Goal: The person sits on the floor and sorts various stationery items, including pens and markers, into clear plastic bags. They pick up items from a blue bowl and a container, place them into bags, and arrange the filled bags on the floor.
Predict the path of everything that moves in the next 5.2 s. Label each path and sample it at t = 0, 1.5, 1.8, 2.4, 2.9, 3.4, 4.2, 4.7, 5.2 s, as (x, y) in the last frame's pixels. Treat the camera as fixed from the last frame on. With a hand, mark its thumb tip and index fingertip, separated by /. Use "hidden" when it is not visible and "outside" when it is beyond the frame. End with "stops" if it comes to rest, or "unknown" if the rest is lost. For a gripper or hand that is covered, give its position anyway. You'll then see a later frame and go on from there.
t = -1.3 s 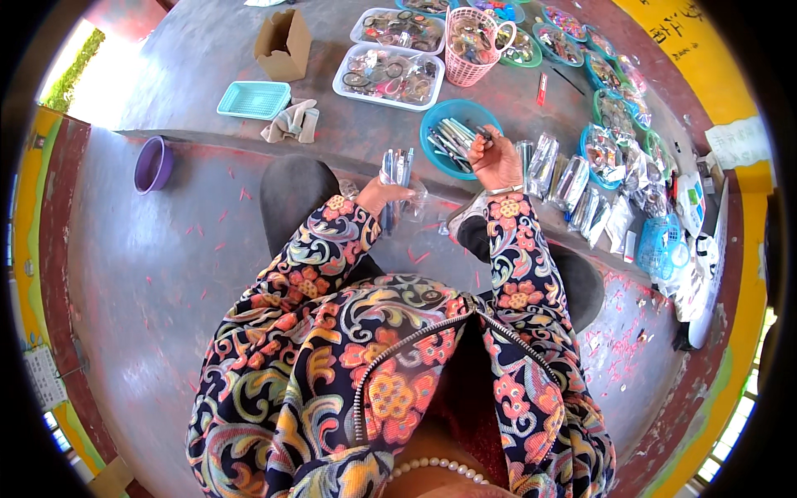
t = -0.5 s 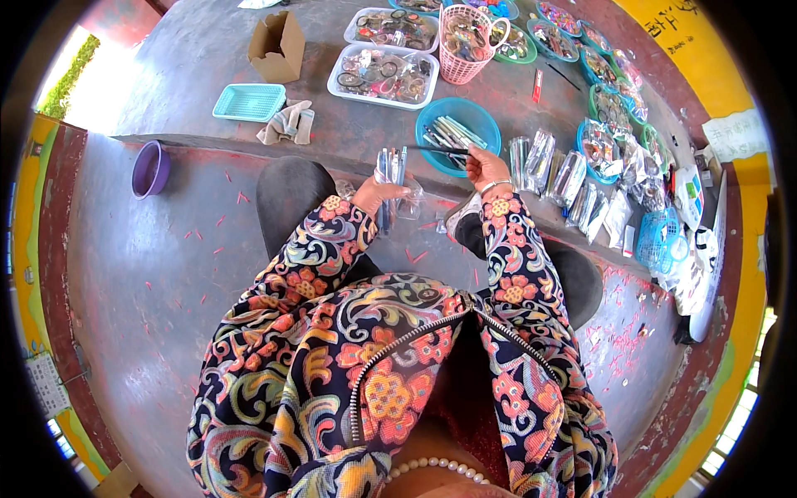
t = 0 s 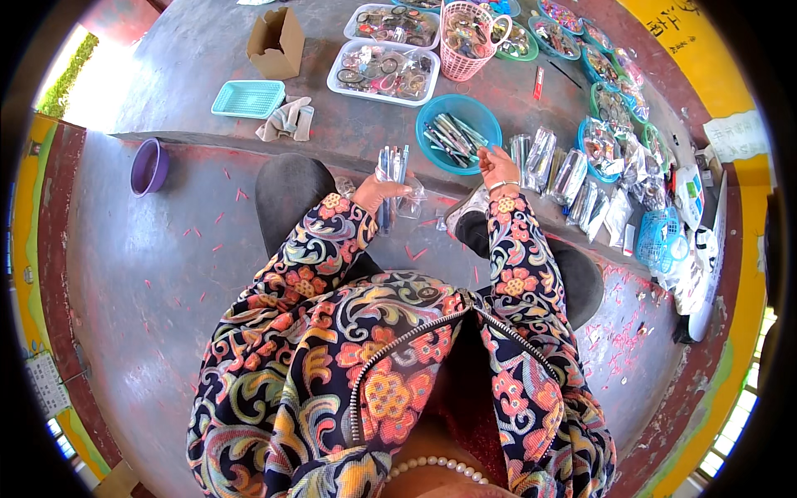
slim gray pen: hidden (446, 135) (453, 153) hidden hidden hidden hidden hidden hidden
dark gray pen: hidden hidden hidden hidden (412, 175) (446, 139) (449, 149) hidden hidden
right hand: (489, 150)/(488, 145) (482, 139)/(479, 140) (479, 156)/(476, 159) (440, 146)/(435, 145) (425, 152)/(422, 153) (486, 121)/(480, 121) (485, 151)/(480, 154) (467, 142)/(463, 139) (413, 168)/(411, 167)

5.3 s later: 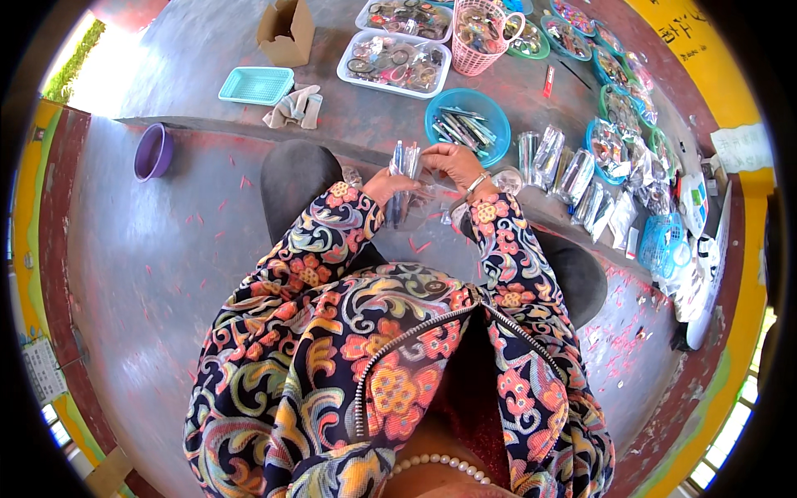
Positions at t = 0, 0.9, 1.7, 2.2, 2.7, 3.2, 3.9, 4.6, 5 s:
slim dark pen: (415, 172) (459, 146) hidden hidden hidden hidden hidden hidden hidden
rose and white pen: hidden hidden (425, 162) (427, 161) (466, 133) (462, 148) hidden hidden hidden
white pen: hidden hidden hidden hidden hidden hidden hidden (442, 154) (450, 137)
right hand: (425, 156)/(424, 155) (486, 148)/(482, 150) (437, 146)/(435, 150) (439, 145)/(438, 149) (502, 122)/(498, 126) (489, 152)/(486, 156) (439, 147)/(436, 147) (468, 128)/(467, 133) (482, 135)/(479, 136)

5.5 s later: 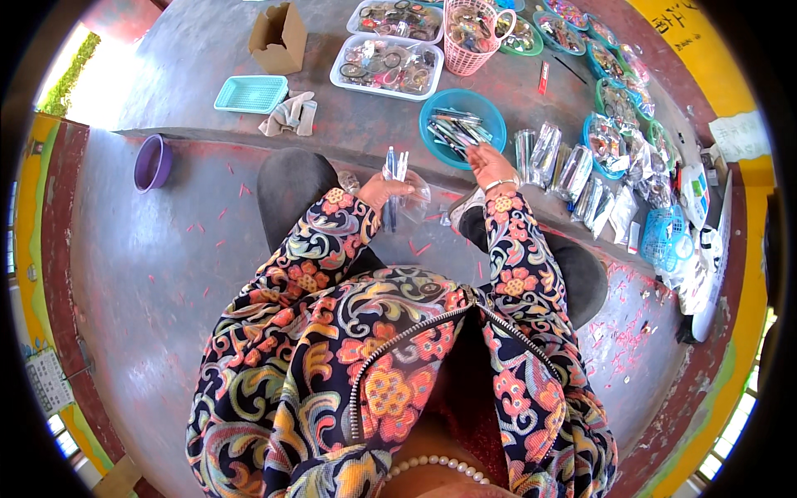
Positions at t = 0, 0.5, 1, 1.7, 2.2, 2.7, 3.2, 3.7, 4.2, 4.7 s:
pale pink pen: hidden (414, 179) (431, 162) hidden hidden hidden hidden hidden hidden hidden
white and yellow pen: hidden hidden hidden hidden (409, 181) (440, 150) (454, 160) (463, 132) hidden hidden
blue pen: hidden hidden hidden hidden hidden (403, 180) (406, 178) (407, 181) (437, 151) (449, 140)
right hand: (481, 146)/(478, 144) (422, 157)/(418, 156) (454, 141)/(448, 141) (492, 145)/(490, 140) (417, 167)/(414, 168) (476, 128)/(467, 126) (485, 158)/(481, 158) (426, 153)/(422, 151) (469, 128)/(466, 130) (485, 130)/(480, 129)

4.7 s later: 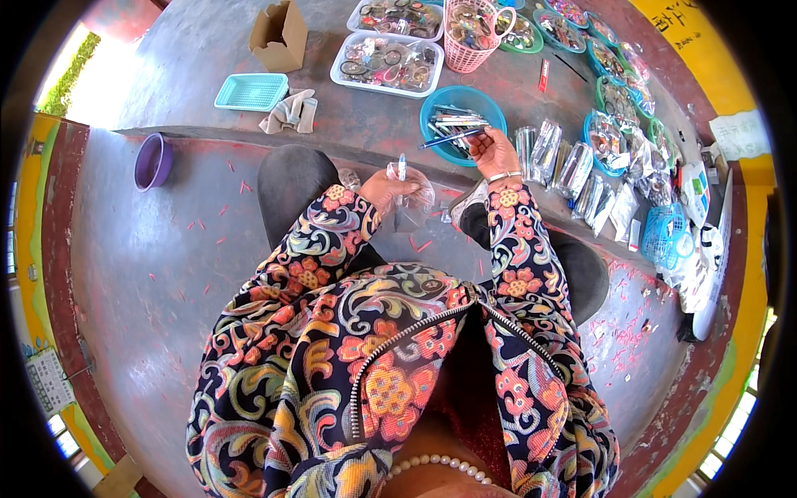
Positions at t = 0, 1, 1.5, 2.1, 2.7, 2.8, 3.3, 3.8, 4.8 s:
clear plastic bag: (411, 197) (416, 201) (409, 191) (407, 189) (403, 174) (409, 165) (426, 142) (410, 144) (436, 155)
white and light blue pen: (401, 178) (406, 180) (458, 139) (472, 146) hidden hidden hidden hidden hidden
left hand: (415, 186)/(422, 181) (418, 190)/(425, 184) (403, 159)/(421, 174) (401, 157)/(419, 174) (386, 145)/(408, 153) (395, 150)/(414, 153) (393, 152)/(398, 151) (363, 136)/(366, 139) (392, 145)/(401, 149)
right hand: (488, 127)/(483, 127) (411, 167)/(407, 163) (488, 130)/(481, 137) (494, 146)/(488, 150) (416, 162)/(419, 163) (428, 148)/(428, 151) (457, 141)/(451, 143) (459, 149)/(456, 157) (482, 132)/(476, 139)

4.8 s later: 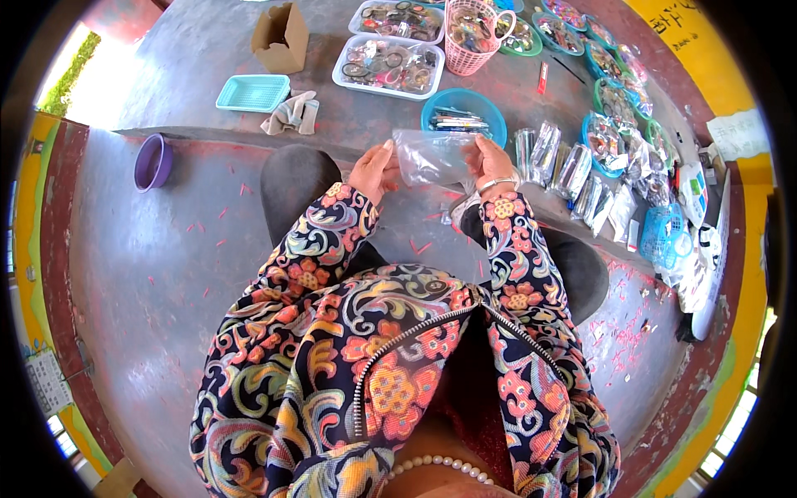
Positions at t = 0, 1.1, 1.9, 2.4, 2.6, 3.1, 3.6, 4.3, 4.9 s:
clear plastic bag: (435, 157) (435, 177) (428, 170) (421, 169) (416, 169) (437, 179) (465, 188) (443, 157) (396, 137)
left hand: (391, 148)/(400, 152) (409, 184)/(409, 188) (403, 160)/(408, 161) (391, 150)/(401, 153) (387, 147)/(397, 150) (402, 162)/(403, 163) (419, 187)/(420, 187) (400, 151)/(404, 154) (372, 134)/(366, 136)
right hand: (480, 134)/(475, 141) (454, 142)/(447, 147) (457, 134)/(449, 145) (454, 135)/(445, 148) (452, 135)/(442, 147) (412, 175)/(410, 162) (454, 157)/(453, 158) (485, 135)/(488, 134) (505, 145)/(506, 153)

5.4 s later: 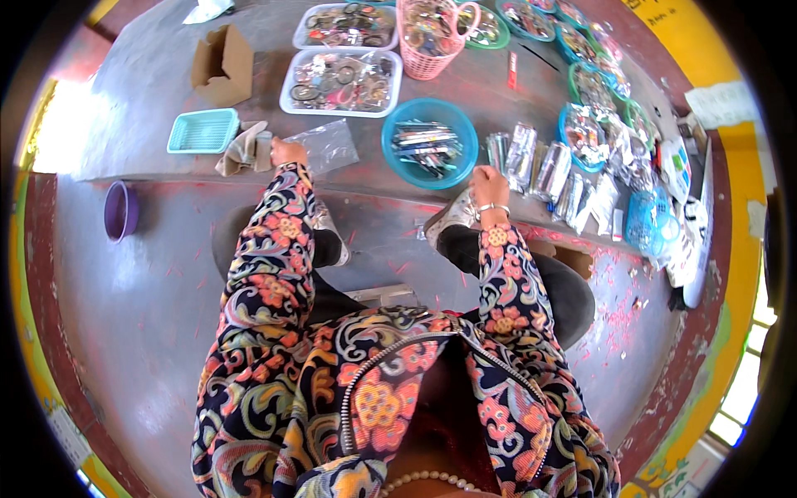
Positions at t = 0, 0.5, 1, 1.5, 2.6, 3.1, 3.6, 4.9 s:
clear plastic bag: (323, 148) (347, 158) stops
clear bag full of pens: (521, 156) (527, 158) (525, 156) (521, 158) (339, 182) (346, 222) (327, 234) (309, 238)
left hand: (292, 143)/(275, 140) (346, 153)/(344, 142) (352, 206)/(354, 201) (356, 213)/(358, 211) (299, 189)/(308, 129) (337, 231)/(319, 184) (338, 246)/(306, 182) (349, 243)/(306, 178)
right hand: (476, 168)/(474, 173) (507, 168)/(528, 177) (509, 177)/(529, 181) (502, 178)/(521, 181) (347, 214)/(318, 191) (334, 249)/(326, 184) (335, 249)/(321, 184) (363, 235)/(353, 181)

